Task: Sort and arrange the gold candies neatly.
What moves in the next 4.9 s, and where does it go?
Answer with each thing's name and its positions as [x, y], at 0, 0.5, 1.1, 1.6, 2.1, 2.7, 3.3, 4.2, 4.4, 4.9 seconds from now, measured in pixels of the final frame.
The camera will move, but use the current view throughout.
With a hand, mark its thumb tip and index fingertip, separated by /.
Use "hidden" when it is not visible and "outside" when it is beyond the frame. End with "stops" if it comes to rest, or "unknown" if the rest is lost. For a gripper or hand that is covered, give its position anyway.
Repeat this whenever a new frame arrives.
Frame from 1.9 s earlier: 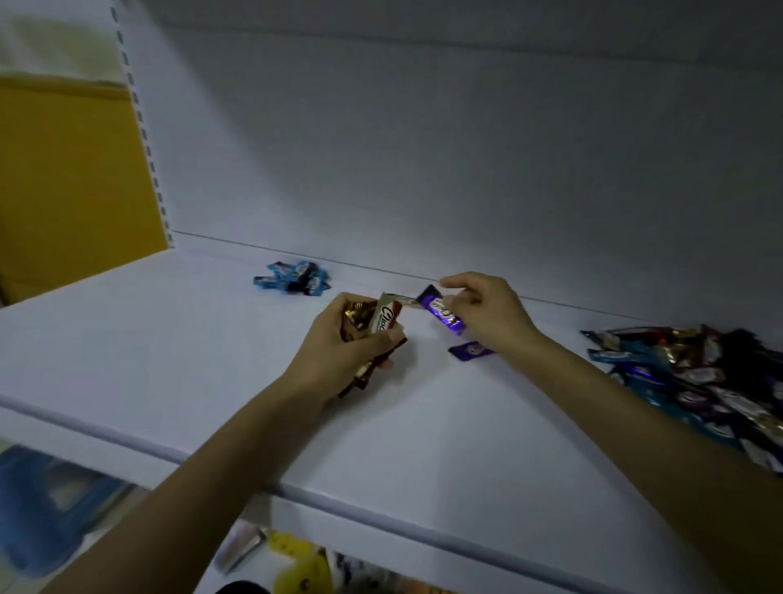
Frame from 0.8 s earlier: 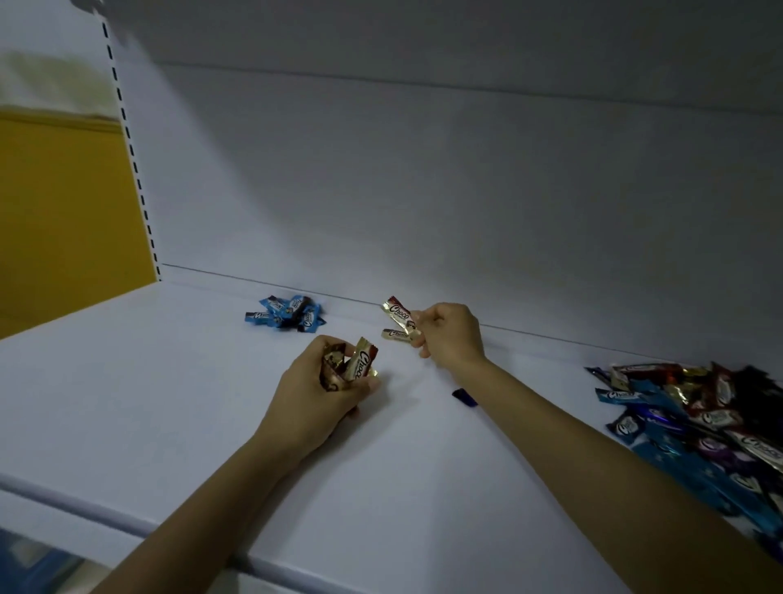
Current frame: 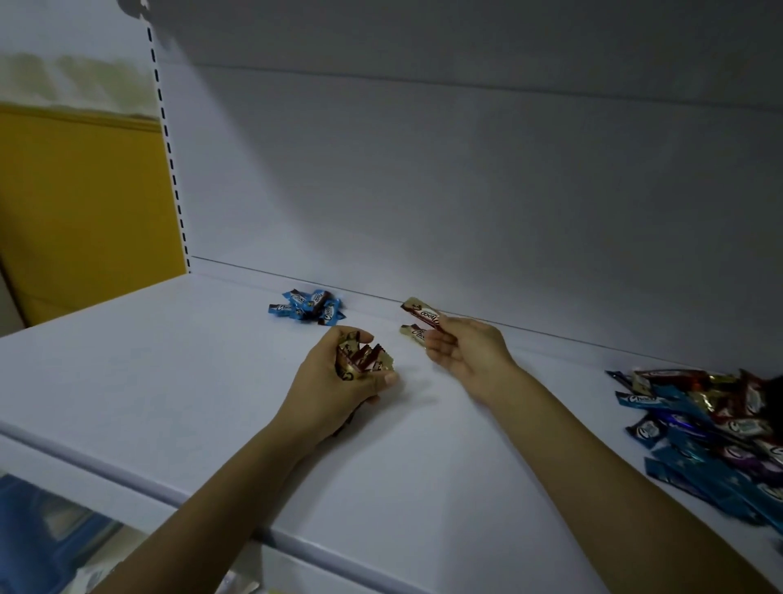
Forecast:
bunch of gold candies: [362, 359] [356, 359] [358, 359] [347, 350] [357, 359] [354, 355] [356, 382] [360, 381] [363, 377] [355, 384]
gold candy: hidden [369, 358] [420, 333] hidden hidden hidden hidden hidden hidden hidden
gold candy: hidden hidden [383, 354] [370, 340] hidden hidden hidden hidden hidden hidden
gold candy: hidden hidden hidden hidden hidden hidden hidden [425, 318] [404, 342] hidden
left hand: [397, 375]/[375, 341] [404, 380]/[378, 333] [386, 368]/[376, 342] [376, 357]/[363, 336] [390, 366]/[372, 318] [375, 356]/[367, 346] [378, 365]/[368, 347] [368, 353]/[368, 334] [365, 350]/[370, 340] [359, 342]/[363, 333]
right hand: [436, 319]/[432, 323] [371, 352]/[374, 358] [434, 325]/[435, 322] [380, 318]/[376, 339] [422, 320]/[417, 330] [423, 315]/[419, 315] [423, 321]/[421, 320] [431, 326]/[430, 336] [398, 321]/[407, 331] [405, 325]/[405, 332]

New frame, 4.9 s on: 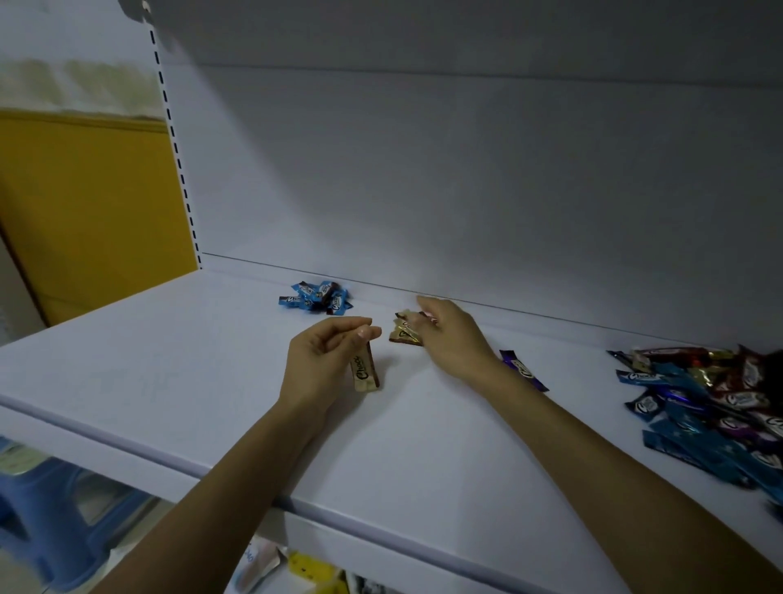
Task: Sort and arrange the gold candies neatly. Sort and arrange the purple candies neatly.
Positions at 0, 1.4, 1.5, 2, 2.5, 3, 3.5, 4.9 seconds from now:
bunch of mixed candies: hidden hidden hidden hidden [746, 398] [718, 374] [626, 364] [356, 362]
red candy: hidden hidden hidden hidden hidden [757, 329] [675, 307] hidden
purple candy: hidden hidden hidden hidden hidden [735, 401] [647, 391] [379, 375]
pink candy: hidden hidden hidden hidden hidden [691, 331] [598, 321] [326, 331]
left hand: [366, 328]/[369, 319] [751, 466]/[682, 383] [776, 481]/[703, 388] outside [782, 417]/[773, 377] [725, 358]/[748, 346] [648, 342]/[660, 325] [364, 340]/[369, 313]
right hand: [409, 311]/[409, 318] outside outside outside outside outside [693, 327]/[662, 333] [448, 297]/[442, 287]

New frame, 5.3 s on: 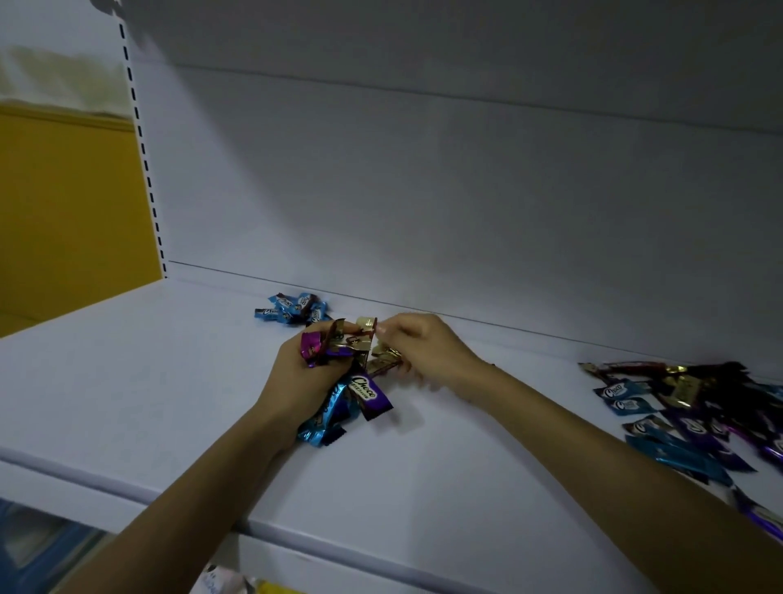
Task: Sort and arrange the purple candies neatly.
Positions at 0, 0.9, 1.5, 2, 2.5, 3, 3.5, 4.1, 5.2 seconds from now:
bunch of mixed candies: [343, 377] [333, 371] [212, 393] [298, 392] [320, 393] [322, 396] [317, 395] [435, 398] [440, 401]
gold candy: [369, 339] [355, 327] [254, 335] [339, 331] [379, 321] [414, 312] stops
gold candy: hidden hidden hidden hidden [335, 352] [339, 344] [382, 331] hidden hidden
purple candy: hidden hidden hidden hidden hidden hidden [286, 335] [477, 326] hidden
purple candy: [367, 393] [362, 380] [240, 407] [328, 414] [347, 405] [349, 408] [345, 403] [471, 411] [521, 397]
pink candy: [312, 347] [303, 339] [172, 355] [271, 359] [293, 355] [298, 357] [295, 357] [424, 351] [418, 353]
left hand: [352, 354]/[359, 329] [344, 348]/[349, 323] [225, 360]/[230, 334] [309, 371]/[322, 341] [326, 365]/[339, 332] [325, 367]/[340, 321] [320, 363]/[342, 348] [447, 367]/[479, 360] [444, 359]/[461, 350]
right hand: [376, 329]/[370, 337] [374, 365]/[355, 363] [242, 425]/[251, 376] [322, 340]/[322, 354] [394, 305]/[388, 323] [345, 333]/[346, 342] [385, 326]/[384, 330] [477, 316]/[480, 313] [513, 381]/[515, 374]

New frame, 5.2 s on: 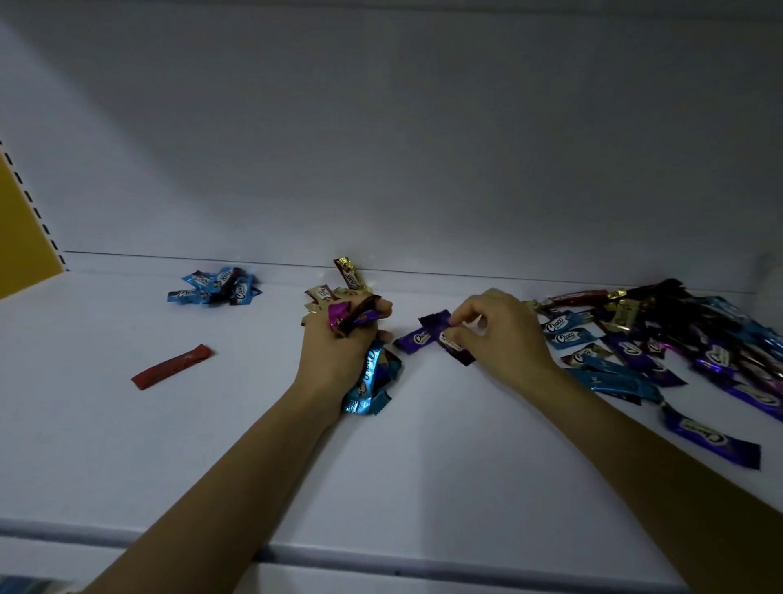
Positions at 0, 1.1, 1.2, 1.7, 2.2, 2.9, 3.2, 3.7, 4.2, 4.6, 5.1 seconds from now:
bunch of mixed candies: [368, 361] [373, 365] [374, 365] [369, 366] [317, 340] [315, 323] [330, 315] [340, 322] [324, 322] [325, 317] [330, 331]
purple candy: hidden [434, 298] [445, 322] [441, 331] [435, 342] [435, 342] hidden hidden hidden hidden hidden
gold candy: hidden hidden hidden [338, 305] [357, 245] hidden hidden hidden hidden hidden hidden
gold candy: hidden hidden hidden hidden hidden hidden hidden [362, 289] [370, 251] hidden hidden
blue candy: hidden hidden hidden hidden hidden hidden hidden hidden [331, 299] [329, 293] [345, 311]
pink candy: [339, 315] [354, 316] [355, 316] [311, 317] [267, 317] [257, 318] [283, 313] [295, 321] [282, 324] [279, 317] [287, 311]
left hand: [369, 317]/[385, 305] [378, 330]/[398, 325] [377, 330]/[395, 325] [370, 328]/[383, 319] [312, 299]/[315, 284] [288, 286]/[307, 285] [320, 282]/[349, 290] [338, 291]/[351, 295] [326, 297]/[330, 301] [324, 291]/[330, 292] [336, 300]/[334, 308]
right hand: [448, 328]/[450, 321] [451, 279]/[446, 280] [452, 296]/[441, 295] [346, 289]/[341, 286] [364, 245]/[360, 243] [292, 342]/[304, 296] [330, 300]/[336, 299] [337, 296]/[345, 291] [382, 252]/[371, 255] [344, 285]/[356, 274] [371, 400]/[376, 387]

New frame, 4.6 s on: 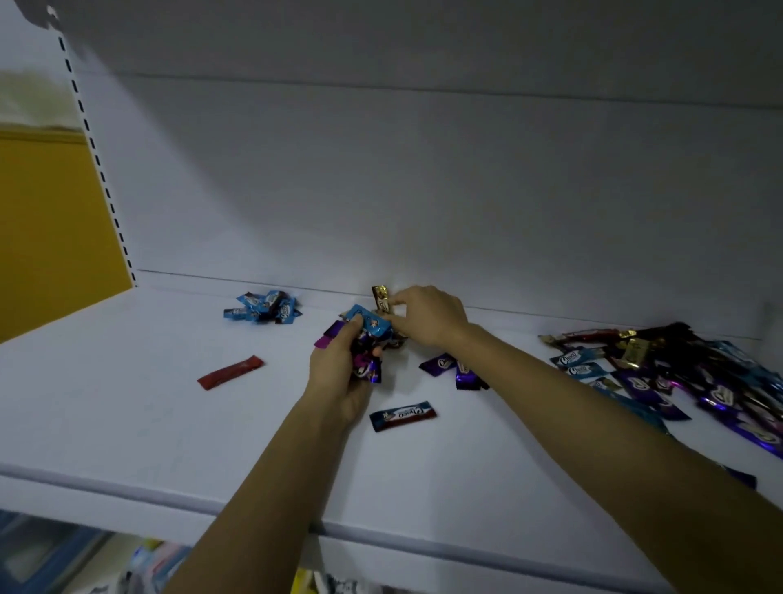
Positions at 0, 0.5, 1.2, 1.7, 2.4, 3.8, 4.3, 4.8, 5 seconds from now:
bunch of mixed candies: [363, 342] [369, 354] [203, 362] [201, 363] [197, 368] [395, 374] [399, 379] [291, 377] [252, 385]
blue and brown candy: [403, 416] [401, 415] [285, 304] hidden hidden hidden hidden hidden hidden
blue candy: [368, 321] [382, 338] [220, 346] [218, 348] [263, 298] hidden hidden hidden hidden
purple candy: hidden hidden [190, 340] [197, 337] [206, 343] [462, 356] hidden hidden hidden
blue and brown candy: hidden hidden hidden hidden [226, 374] [413, 361] [425, 335] [369, 328] [309, 301]
pink candy: [325, 339] [334, 334] [161, 349] [166, 347] [168, 352] [366, 344] [378, 350] [269, 337] [214, 343]
left hand: [364, 320]/[369, 321] [376, 328]/[373, 334] [211, 334]/[209, 333] [207, 335]/[207, 332] [217, 339]/[212, 329] [396, 330]/[405, 325] [415, 350]/[411, 332] [294, 322]/[312, 325] [239, 327]/[259, 323]
right hand: [379, 315]/[389, 306] [402, 416]/[407, 405] [303, 305]/[289, 303] [214, 332]/[219, 338] [259, 288]/[259, 292] [459, 338]/[468, 330] [433, 344]/[440, 346] [384, 328]/[379, 324] [321, 301]/[311, 295]

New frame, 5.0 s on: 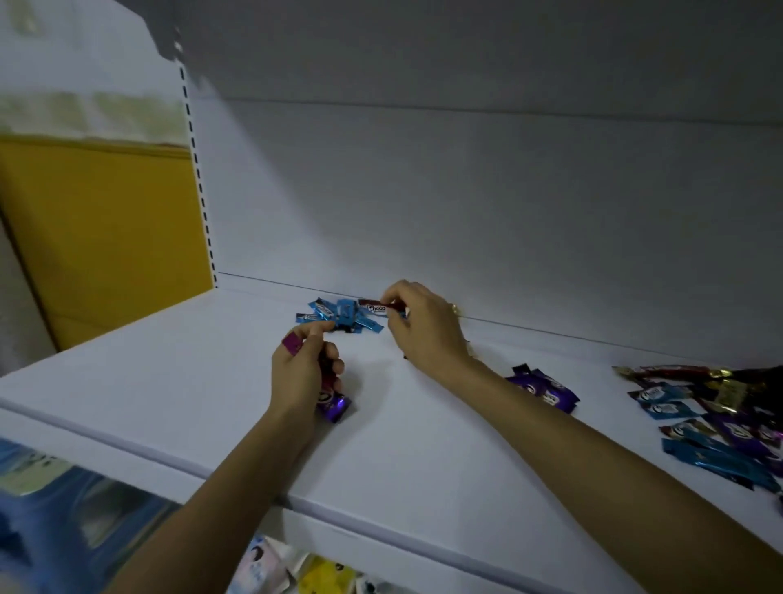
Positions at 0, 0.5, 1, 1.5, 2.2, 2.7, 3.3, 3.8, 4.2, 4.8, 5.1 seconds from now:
bunch of mixed candies: [325, 386] [330, 379] [330, 382] [347, 385] [360, 372] hidden hidden hidden hidden hidden hidden
purple candy: hidden [333, 397] [334, 396] [351, 403] [415, 344] [525, 402] [525, 402] [525, 402] hidden hidden hidden
purple candy: hidden hidden hidden hidden hidden hidden [524, 349] [528, 370] hidden hidden hidden
pink candy: [294, 343] [295, 339] [286, 341] [315, 346] hidden hidden [423, 357] [434, 368] [445, 377] [403, 419] [408, 425]
left hand: [316, 330]/[335, 327] [313, 325]/[334, 323] [303, 325]/[327, 324] [334, 328]/[354, 334] [362, 358]/[375, 330] [447, 377]/[474, 346] [452, 344]/[470, 332] [474, 362]/[467, 346] [449, 384]/[440, 364] [369, 373]/[366, 358] [395, 386]/[400, 372]
right hand: [391, 310]/[382, 304] [341, 295]/[336, 295] [325, 324]/[330, 318] [356, 402]/[361, 363] [433, 345]/[425, 335] [542, 374]/[532, 375] [520, 351]/[518, 345] [523, 336]/[513, 359] [454, 361]/[457, 365] [412, 404]/[411, 398] [417, 393]/[429, 377]

